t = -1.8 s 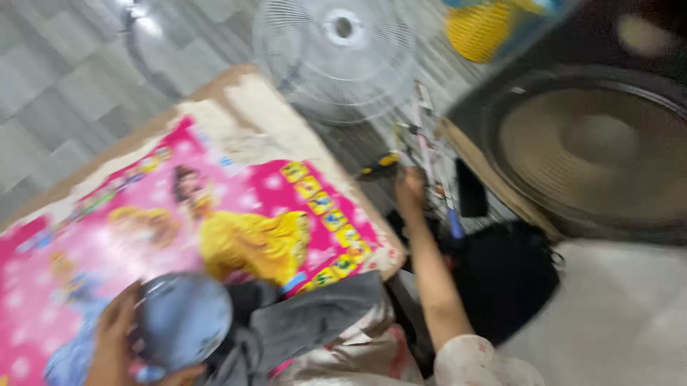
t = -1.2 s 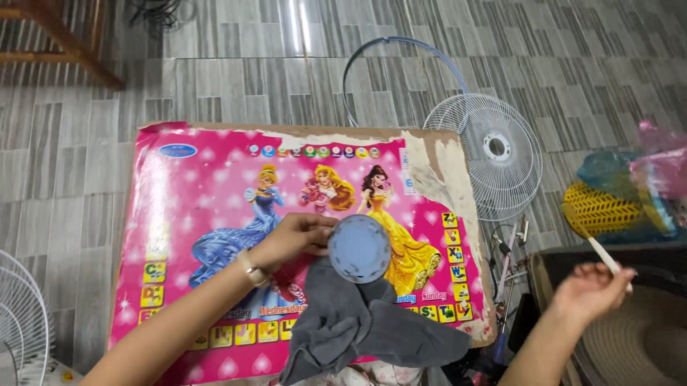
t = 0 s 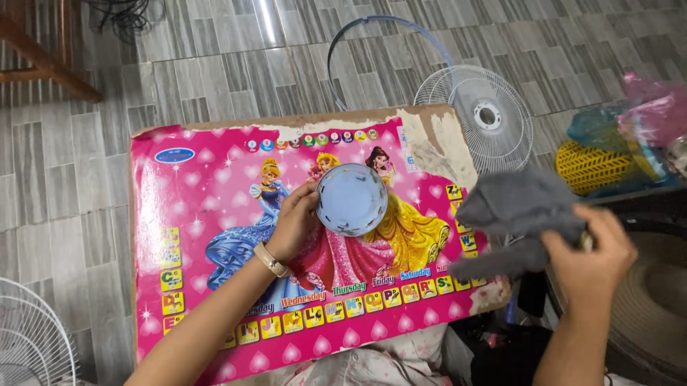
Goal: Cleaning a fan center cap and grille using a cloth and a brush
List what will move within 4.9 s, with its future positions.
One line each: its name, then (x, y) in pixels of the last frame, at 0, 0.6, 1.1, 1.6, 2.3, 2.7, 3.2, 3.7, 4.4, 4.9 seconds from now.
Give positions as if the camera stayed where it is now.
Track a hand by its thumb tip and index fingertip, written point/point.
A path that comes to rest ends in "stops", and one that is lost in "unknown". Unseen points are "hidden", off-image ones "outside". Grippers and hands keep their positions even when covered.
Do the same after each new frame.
round blue fan center cap: (351, 199) (354, 219) (362, 224) (359, 224) (359, 213) (359, 209) (343, 206) (343, 206) (345, 206) (349, 228)
white-handled brush: (585, 238) (445, 183) (395, 165) (379, 180) (418, 162) (385, 172) (386, 168) (380, 173) (371, 184) (370, 189)
dark gray cloth: (521, 218) (442, 165) stops
left hand: (314, 196)/(327, 188) (325, 195)/(333, 206) (335, 221)/(343, 198) (333, 221)/(340, 199) (334, 214)/(338, 192) (333, 209)/(336, 193) (321, 202)/(321, 186) (322, 201)/(323, 186) (314, 191)/(322, 186) (322, 202)/(334, 201)
right hand: (549, 232)/(572, 208) (512, 174)/(452, 174) (408, 154)/(399, 157) (388, 169)/(381, 174) (429, 151)/(420, 158) (402, 159)/(399, 162) (407, 155)/(399, 160) (401, 161)/(391, 167) (387, 166)/(380, 174) (382, 172)/(380, 175)

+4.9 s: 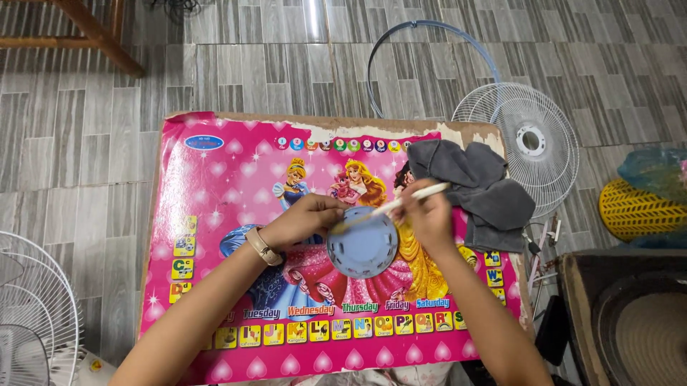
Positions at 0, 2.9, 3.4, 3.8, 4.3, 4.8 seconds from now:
round blue fan center cap: (362, 242) (336, 282) (349, 261) (361, 250) (356, 253) (363, 260)
white-handled brush: (391, 206) (444, 202) (438, 201) (420, 199) (422, 207) (403, 218)
left hand: (338, 212)/(351, 213) outside (336, 235)/(324, 220) (348, 239)/(334, 218) (348, 251)/(334, 220) (346, 239)/(346, 230)
right hand: (405, 190)/(404, 193) (489, 191)/(484, 186) (473, 185)/(473, 181) (455, 184)/(450, 190) (457, 186)/(447, 190) (433, 197)/(424, 202)

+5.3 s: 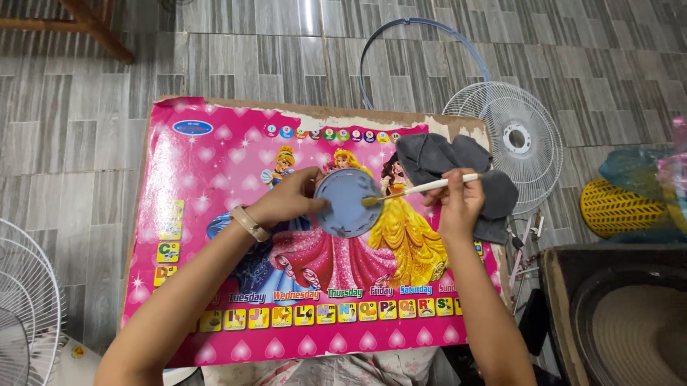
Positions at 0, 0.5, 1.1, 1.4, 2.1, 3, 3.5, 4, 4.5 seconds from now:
white-handled brush: (421, 189) (421, 194) (414, 197) (405, 202) (441, 185) (420, 212) (397, 204) (449, 180) (389, 207)
left hand: (325, 204)/(323, 193) (321, 222)/(321, 222) (326, 220)/(326, 211) (326, 219)/(326, 211) (328, 219)/(327, 210) (328, 219)/(327, 212) (330, 220)/(329, 211) (329, 219)/(329, 210) (337, 189)/(321, 188)
right hand: (461, 172)/(450, 178) (463, 171)/(452, 178) (441, 172)/(434, 181) (429, 176)/(423, 185) (477, 169)/(465, 176) (455, 190)/(447, 198) (422, 185)/(417, 193) (490, 169)/(478, 172) (411, 186)/(406, 187)

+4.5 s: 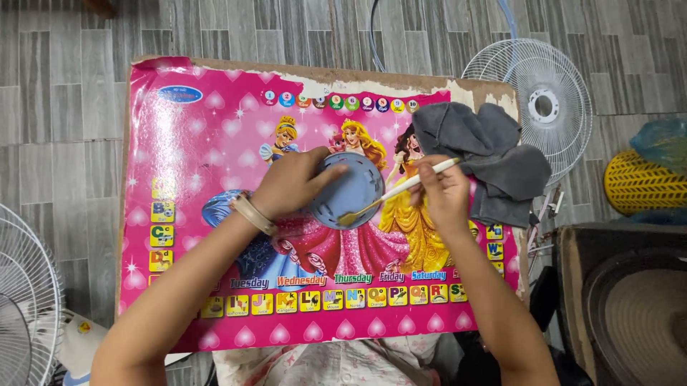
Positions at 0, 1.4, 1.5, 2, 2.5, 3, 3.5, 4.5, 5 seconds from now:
round blue fan center cap: (347, 190) (350, 192) (350, 192) (350, 192) (348, 194) (366, 189) (362, 186) (358, 195) (324, 122)
white-handled brush: (399, 189) (408, 191) (438, 172) (418, 187) (409, 195) (416, 188) (451, 175) (398, 206) (482, 179)
left hand: (341, 171)/(325, 169) (347, 175)/(330, 165) (347, 175)/(331, 165) (348, 176)/(329, 162) (350, 177)/(330, 167) (356, 174)/(350, 175) (347, 191)/(351, 153) (345, 193)/(355, 157) (310, 130)/(294, 107)
right hand: (424, 165)/(418, 166) (431, 162)/(427, 172) (465, 145)/(460, 156) (439, 159)/(438, 168) (429, 171)/(428, 179) (441, 160)/(435, 168) (481, 149)/(472, 159) (412, 181)/(412, 190) (527, 159)/(508, 170)

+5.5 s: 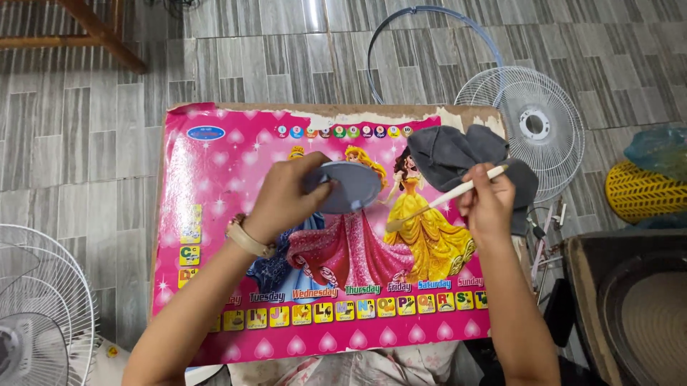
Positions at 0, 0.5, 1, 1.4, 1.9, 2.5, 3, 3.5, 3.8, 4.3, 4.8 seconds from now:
round blue fan center cap: (343, 187) (361, 195) (369, 203) (372, 209) (371, 206) (371, 197) (367, 196) (366, 202) (359, 217) (364, 218) (364, 219)
white-handled brush: (448, 196) (434, 204) (416, 202) (428, 212) (416, 228) (411, 218) (409, 223) (475, 171) (427, 202) (412, 209) (444, 192)
left hand: (328, 190)/(330, 171) (349, 197)/(350, 178) (338, 180)/(350, 176) (342, 187)/(354, 184) (340, 183)/(355, 181) (330, 182)/(348, 178) (328, 178)/(347, 177) (349, 190)/(350, 175) (356, 203)/(350, 193) (358, 207)/(356, 189) (358, 207)/(356, 186)
right hand: (482, 167)/(470, 181) (465, 172)/(455, 182) (461, 191)/(456, 204) (462, 196)/(465, 208) (435, 226)/(454, 223) (434, 220)/(449, 215) (427, 223)/(445, 221) (517, 167)/(506, 171) (446, 174)/(436, 186) (425, 180)/(421, 190) (470, 169)/(458, 177)

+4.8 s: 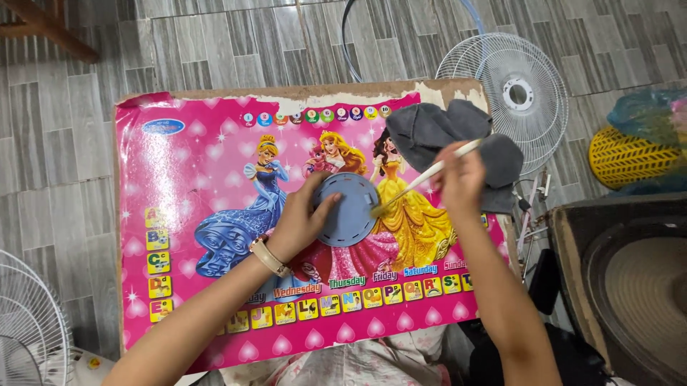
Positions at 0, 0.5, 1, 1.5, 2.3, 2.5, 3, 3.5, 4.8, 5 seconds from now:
round blue fan center cap: (345, 209) (347, 209) (348, 211) (351, 213) (352, 207) (352, 207) (354, 209) (353, 215) (336, 190) (349, 209)
white-handled brush: (427, 175) (422, 172) (407, 183) (395, 197) (401, 171) (406, 168) (389, 188) (387, 192) (443, 173) (454, 170)
left hand: (337, 197)/(334, 175) (340, 198)/(337, 177) (339, 197)/(339, 178) (328, 188)/(345, 182) (341, 209)/(339, 180) (341, 209)/(339, 180) (344, 211)/(341, 180) (334, 202)/(351, 183) (310, 172)/(319, 167) (335, 187)/(337, 175)
right hand: (452, 149)/(441, 158) (448, 146)/(436, 158) (431, 158)/(423, 165) (412, 170)/(407, 179) (437, 159)/(427, 162) (445, 155)/(434, 158) (423, 172)/(413, 179) (415, 178)/(408, 180) (480, 157)/(468, 164) (509, 161)/(493, 161)

